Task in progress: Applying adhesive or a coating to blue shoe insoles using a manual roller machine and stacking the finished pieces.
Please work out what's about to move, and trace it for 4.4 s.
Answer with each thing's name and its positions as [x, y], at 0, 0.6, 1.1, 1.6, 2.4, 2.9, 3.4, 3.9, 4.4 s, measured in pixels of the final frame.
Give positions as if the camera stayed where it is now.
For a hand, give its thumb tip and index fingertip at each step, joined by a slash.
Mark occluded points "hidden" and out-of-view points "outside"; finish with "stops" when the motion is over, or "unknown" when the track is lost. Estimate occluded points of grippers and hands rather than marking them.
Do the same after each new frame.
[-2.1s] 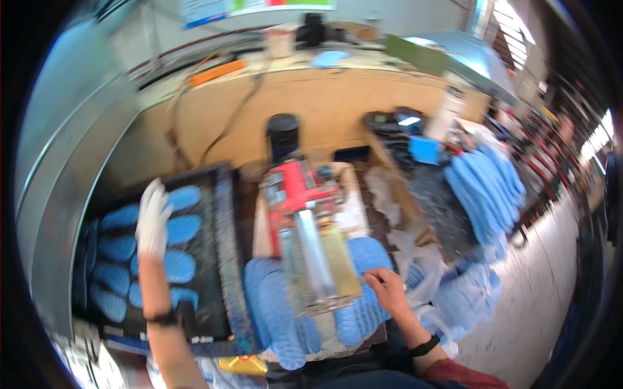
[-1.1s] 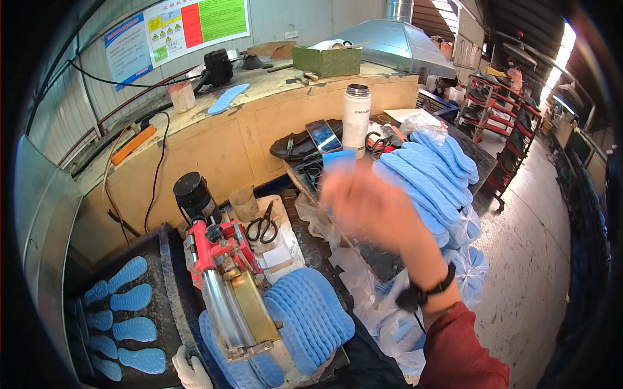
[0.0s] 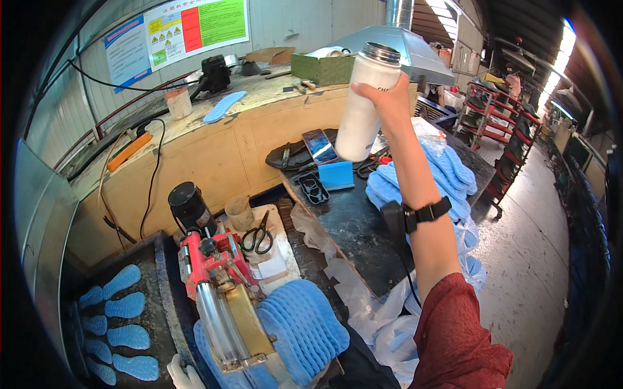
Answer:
white thermos bottle: [367, 103] [368, 363] outside outside outside outside outside outside [364, 92]
right hand: [356, 84]/[387, 69] outside/[374, 329] outside outside outside outside outside outside/[360, 352] [348, 83]/[368, 56]

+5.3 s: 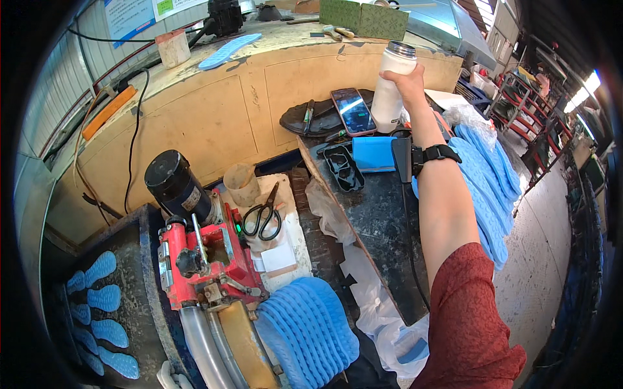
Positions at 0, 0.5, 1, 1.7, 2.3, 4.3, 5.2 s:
left hand: [177, 376]/[169, 363] [177, 375]/[169, 361] [175, 373]/[152, 359] [174, 370]/[150, 356] [174, 369]/[152, 354] [173, 375]/[151, 362] outside/[142, 365]
right hand: [381, 73]/[405, 62] [378, 82]/[400, 72] [366, 240]/[367, 219] [286, 338]/[292, 327] [315, 345]/[322, 338] [338, 386]/[337, 382] [315, 324]/[294, 316]

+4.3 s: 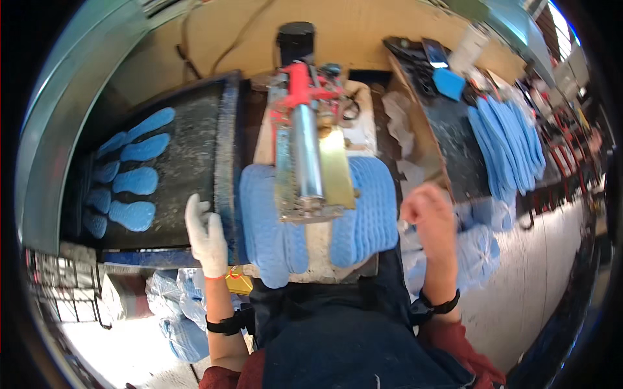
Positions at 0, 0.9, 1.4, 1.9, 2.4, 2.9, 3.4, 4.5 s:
blue insole: hidden [367, 154] [338, 156] [301, 157] [280, 235] [198, 190] [184, 197] [184, 197]
blue insole: hidden hidden hidden hidden hidden [372, 211] [364, 152] [288, 172]
left hand: [214, 215]/[197, 194] [208, 203]/[201, 175] [268, 142]/[275, 105] [252, 160]/[267, 141] [233, 213]/[262, 201] [177, 186]/[175, 187] [214, 194]/[216, 159] [259, 178]/[279, 159]
right hand: [417, 213]/[415, 212] [392, 177]/[383, 158] [389, 190]/[389, 183] [325, 220]/[323, 219] [316, 217]/[320, 194] [376, 197]/[376, 182] [394, 171]/[381, 149] [354, 210]/[352, 194]

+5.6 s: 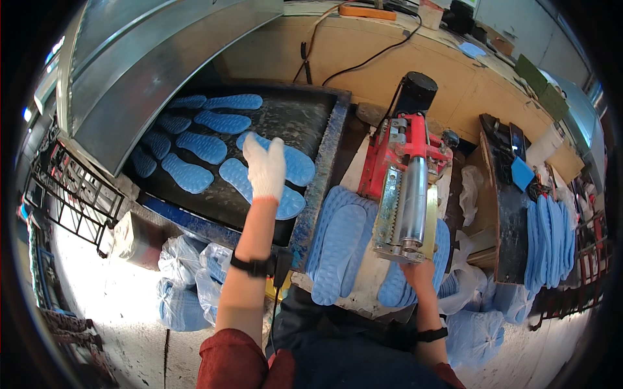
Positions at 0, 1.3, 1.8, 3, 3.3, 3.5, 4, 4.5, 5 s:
blue insole: [276, 159] [257, 153] stops
blue insole: hidden [429, 212] [424, 205] [308, 152] [289, 123] [281, 129] [262, 124] stops
blue insole: hidden hidden hidden [389, 258] [418, 270] [432, 254] [440, 247] [429, 207] [416, 207]
left hand: [276, 139]/[260, 137] [303, 221]/[323, 185] [383, 175]/[384, 145] [275, 129]/[298, 127] [268, 109]/[283, 110] [267, 105]/[264, 113] [297, 200]/[304, 186] [333, 193]/[346, 170] [381, 161]/[380, 140]
right hand: [401, 261]/[406, 248] [448, 235]/[450, 214] [435, 250]/[441, 242] [386, 254]/[389, 243] [417, 258]/[421, 244] [432, 251]/[438, 235] [445, 248]/[453, 232] [451, 230]/[451, 208] [438, 237]/[454, 216]

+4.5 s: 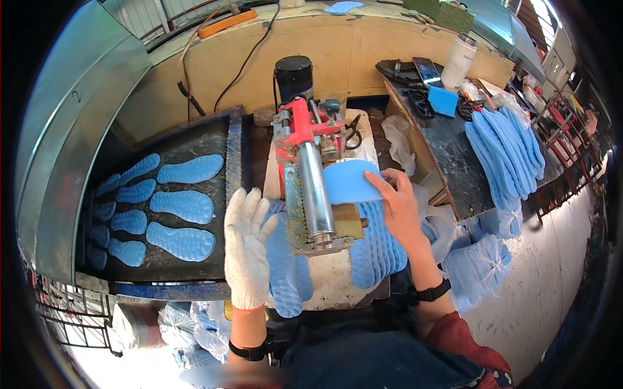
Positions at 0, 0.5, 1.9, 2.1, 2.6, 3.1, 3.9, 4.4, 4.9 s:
blue insole: [350, 182] [334, 189] [185, 148] [178, 150] stops
left hand: [223, 224]/[239, 191] [260, 169]/[264, 145] [163, 148]/[186, 151] [184, 135]/[192, 138] [275, 232]/[265, 206] [297, 220]/[286, 217] [274, 212]/[288, 201] [311, 222]/[302, 201] [309, 221]/[302, 202]
right hand: [384, 194]/[371, 173] [377, 205]/[383, 177] [358, 236]/[364, 220] [357, 234]/[361, 216] [351, 233]/[358, 207] [346, 236]/[355, 210] [353, 236]/[360, 211] stops

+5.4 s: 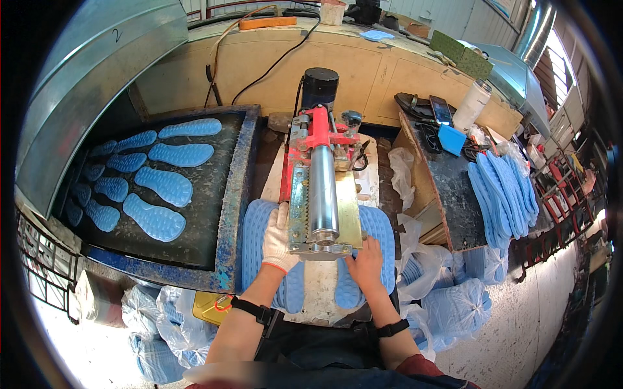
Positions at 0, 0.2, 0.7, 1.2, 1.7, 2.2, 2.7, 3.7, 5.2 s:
left hand: [304, 233]/[302, 213] [305, 233]/[301, 213] [304, 234]/[300, 214] [305, 224]/[299, 214] [308, 225]/[300, 214] [299, 222]/[301, 213] [303, 231]/[299, 216] [304, 224]/[301, 215] [286, 229]/[279, 206]
right hand: [347, 254]/[359, 230] [346, 254]/[359, 231] [347, 255]/[359, 230] [347, 254]/[359, 230] [348, 255]/[359, 230] [347, 254]/[358, 230] [348, 255]/[359, 230] [348, 254]/[360, 230] [375, 234]/[377, 224]

